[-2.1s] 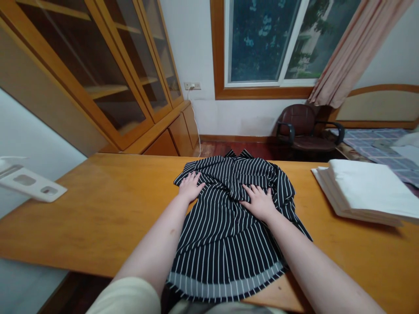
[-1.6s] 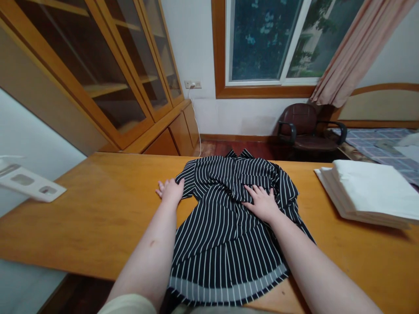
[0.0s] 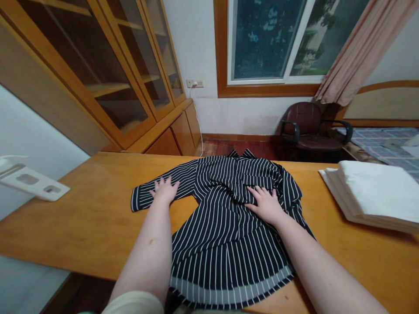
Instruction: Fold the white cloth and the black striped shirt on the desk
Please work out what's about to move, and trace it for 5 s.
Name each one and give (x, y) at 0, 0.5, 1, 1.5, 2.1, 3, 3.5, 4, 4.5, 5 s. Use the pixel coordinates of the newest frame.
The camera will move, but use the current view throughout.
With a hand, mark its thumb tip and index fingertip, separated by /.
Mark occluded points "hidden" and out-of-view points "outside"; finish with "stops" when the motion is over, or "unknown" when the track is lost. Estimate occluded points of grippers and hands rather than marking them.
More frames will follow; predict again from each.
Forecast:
left hand: (176, 181)/(169, 176) (171, 179)/(163, 173) (155, 181)/(150, 174) (219, 181)/(212, 169) (231, 186)/(226, 175) unknown
right hand: (246, 203)/(248, 187) (252, 198)/(252, 189) (246, 204)/(250, 192) (240, 209)/(245, 193) (252, 202)/(255, 186) (272, 196)/(277, 197) (270, 196)/(268, 191) (315, 181)/(322, 173) (255, 197)/(263, 187) (263, 187)/(271, 177)

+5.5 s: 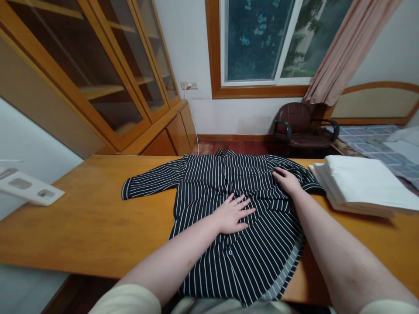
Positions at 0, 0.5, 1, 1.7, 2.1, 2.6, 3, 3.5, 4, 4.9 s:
left hand: (250, 227)/(257, 210) (246, 223)/(254, 204) (237, 204)/(235, 187) (234, 209)/(232, 192) (207, 186)/(201, 176) (202, 177)/(198, 168) (227, 187)/(228, 176) (295, 296)/(308, 277) (246, 197)/(248, 188) (217, 194)/(215, 182)
right hand: (273, 173)/(275, 168) (267, 211)/(264, 204) (264, 211)/(269, 202) (259, 210)/(263, 194) (260, 193)/(264, 183) (256, 184)/(261, 172) stops

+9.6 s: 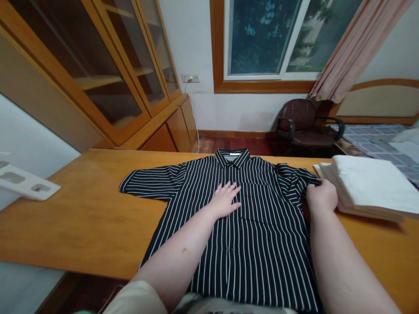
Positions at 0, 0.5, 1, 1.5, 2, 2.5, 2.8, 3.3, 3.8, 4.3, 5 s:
left hand: (241, 204)/(242, 187) (245, 198)/(244, 182) (246, 201)/(249, 191) (227, 182)/(225, 174) (236, 192)/(237, 185) (227, 182)/(229, 185) (232, 186)/(230, 179) (232, 192)/(234, 192) (232, 189)/(234, 185) (234, 191)/(236, 187) (240, 200)/(244, 192)
right hand: (312, 184)/(317, 180) (262, 192)/(260, 177) (271, 187)/(271, 184) (276, 200)/(269, 186) (283, 181)/(278, 183) (288, 183)/(289, 188) (290, 179)/(290, 186) (297, 179)/(290, 187) (288, 206)/(290, 184) (301, 205)/(297, 197) (294, 207)/(287, 201)

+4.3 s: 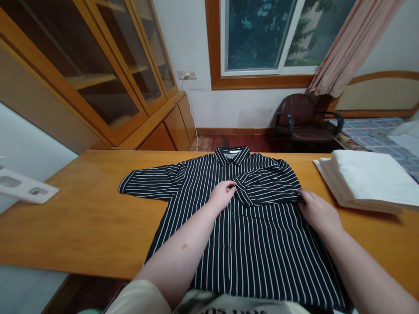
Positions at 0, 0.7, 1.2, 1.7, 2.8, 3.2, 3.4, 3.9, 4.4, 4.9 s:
left hand: (234, 188)/(237, 185) (241, 198)/(245, 189) (242, 194)/(247, 191) (247, 202)/(250, 205) (235, 191)/(239, 187) (235, 190)/(237, 187) (233, 190)/(236, 187) stops
right hand: (301, 201)/(297, 193) (294, 203)/(288, 197) (296, 186)/(291, 182) (278, 160)/(279, 163) (288, 171)/(293, 177) (294, 185)/(298, 191) (295, 182)/(303, 184) (305, 211)/(308, 214) (310, 220)/(318, 229) (300, 209)/(302, 215)

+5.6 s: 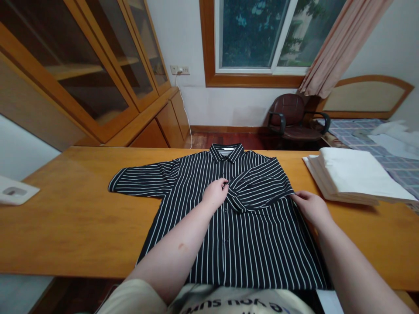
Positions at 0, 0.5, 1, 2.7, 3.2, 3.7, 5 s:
right hand: (290, 195)/(292, 199) (290, 193)/(292, 200) (287, 198)/(290, 204) (302, 244)/(297, 248) (301, 245)/(310, 254) (301, 258)/(311, 264) (295, 198)/(293, 198)

